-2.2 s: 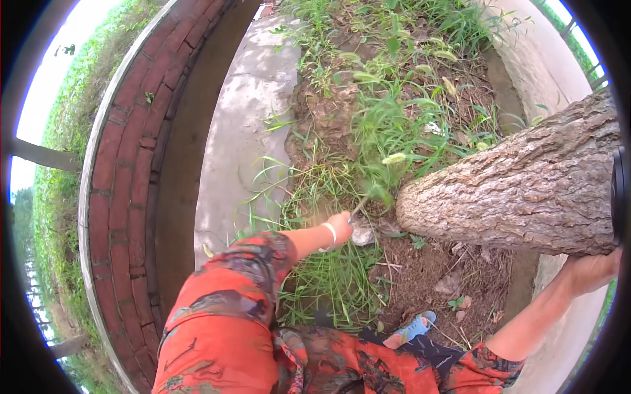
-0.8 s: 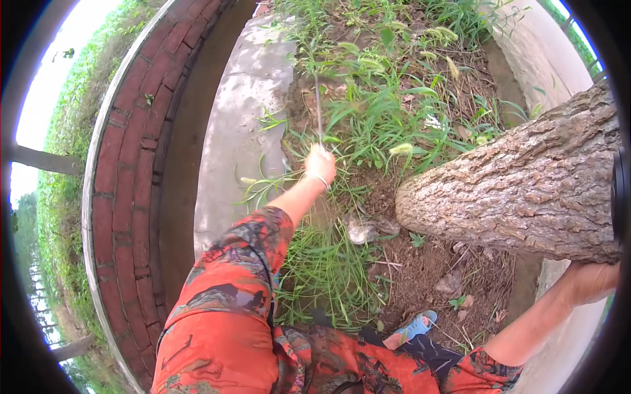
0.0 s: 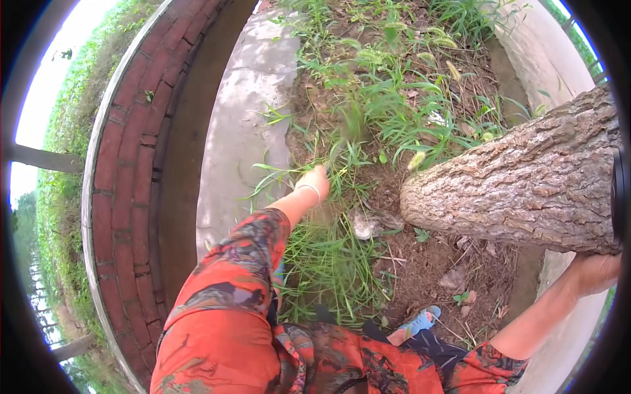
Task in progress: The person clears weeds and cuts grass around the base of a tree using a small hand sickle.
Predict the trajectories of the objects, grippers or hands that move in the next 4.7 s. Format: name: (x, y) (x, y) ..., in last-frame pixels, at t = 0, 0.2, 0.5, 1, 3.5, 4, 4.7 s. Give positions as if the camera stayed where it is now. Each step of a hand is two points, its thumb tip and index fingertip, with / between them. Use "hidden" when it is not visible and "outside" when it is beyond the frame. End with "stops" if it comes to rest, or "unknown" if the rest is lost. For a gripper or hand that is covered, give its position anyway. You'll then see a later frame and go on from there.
small metal hand sickle: (340, 148) (325, 178) (326, 144) (327, 87) (310, 132) (332, 92) (353, 130)
left hand: (323, 180)/(318, 175) (311, 200)/(308, 196) (316, 179)/(312, 175) (318, 129)/(311, 124) (324, 166)/(321, 161) (325, 142)/(320, 141) (353, 162)/(349, 160)

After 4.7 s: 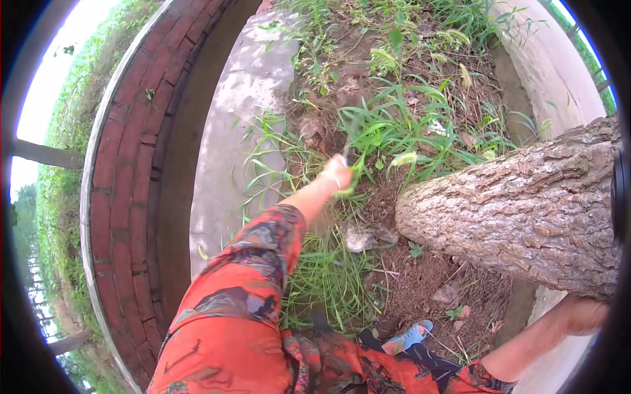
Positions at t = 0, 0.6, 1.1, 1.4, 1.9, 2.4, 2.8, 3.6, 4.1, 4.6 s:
small metal hand sickle: (348, 140) (348, 111) (352, 153) (345, 151) (334, 116) (318, 242) (302, 115) (335, 122) (315, 278) (356, 145)
pile of cut green grass and weeds: (325, 276) (325, 276) (325, 276) (325, 276) (325, 276) (325, 276) (325, 276) (325, 276) (319, 325) (318, 349)
left hand: (348, 173)/(343, 170) (341, 164)/(337, 161) (343, 178)/(340, 176) (328, 183)/(325, 177) (318, 150)/(314, 148) (288, 278)/(287, 273) (292, 152)/(288, 149) (324, 163)/(318, 159) (296, 300)/(290, 293) (351, 189)/(342, 189)

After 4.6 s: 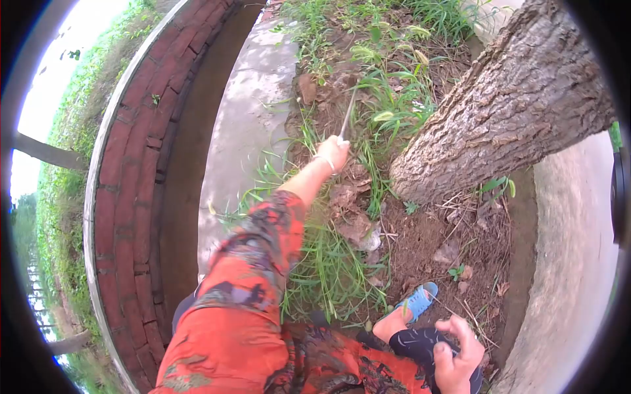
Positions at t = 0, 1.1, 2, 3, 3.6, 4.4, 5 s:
small metal hand sickle: (349, 110) (348, 279) (310, 265) (381, 188) (470, 301) (401, 247) (425, 260)
pile of cut green grass and weeds: (325, 261) (307, 276) (310, 279) (359, 270) (422, 292) (391, 349) (391, 349)
left hand: (347, 146)/(340, 149) (356, 303)/(354, 306) (181, 290)/(202, 274) (154, 333)/(180, 307) (140, 351)/(166, 332) (128, 359)/(146, 350) (119, 338)/(131, 327)
right hand: (441, 341)/(455, 316) (396, 350)/(405, 329) (331, 286)/(332, 280) (397, 216)/(399, 217) (486, 321)/(486, 315) (426, 275)/(430, 276) (458, 281)/(467, 282)

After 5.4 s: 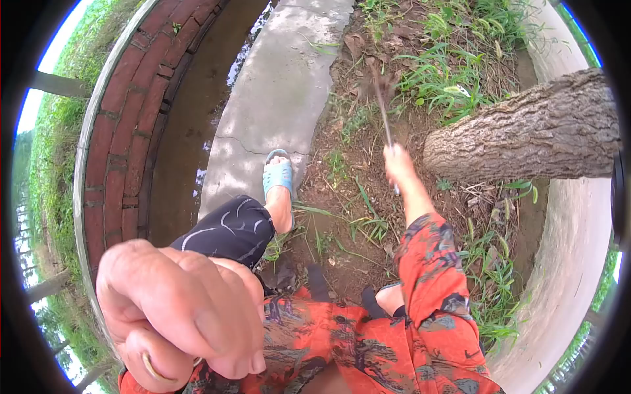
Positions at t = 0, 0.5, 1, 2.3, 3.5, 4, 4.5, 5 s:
small metal hand sickle: (384, 113) (402, 154) (371, 195) (394, 159) (400, 165) (398, 174) (390, 151) (403, 143)
left hand: (164, 353)/(193, 329) (118, 310)/(144, 299) (114, 322)/(138, 305) (169, 356)/(197, 343) (170, 346)/(204, 340) (182, 355)/(214, 337) (186, 344)/(225, 329) (201, 357)/(237, 346)
right hand: (385, 149)/(387, 157) (405, 196)/(400, 207) (387, 227)/(387, 237) (394, 186)/(398, 193) (399, 197)/(403, 201) (397, 209)/(402, 212) (393, 181)/(397, 187) (400, 173)/(406, 178)

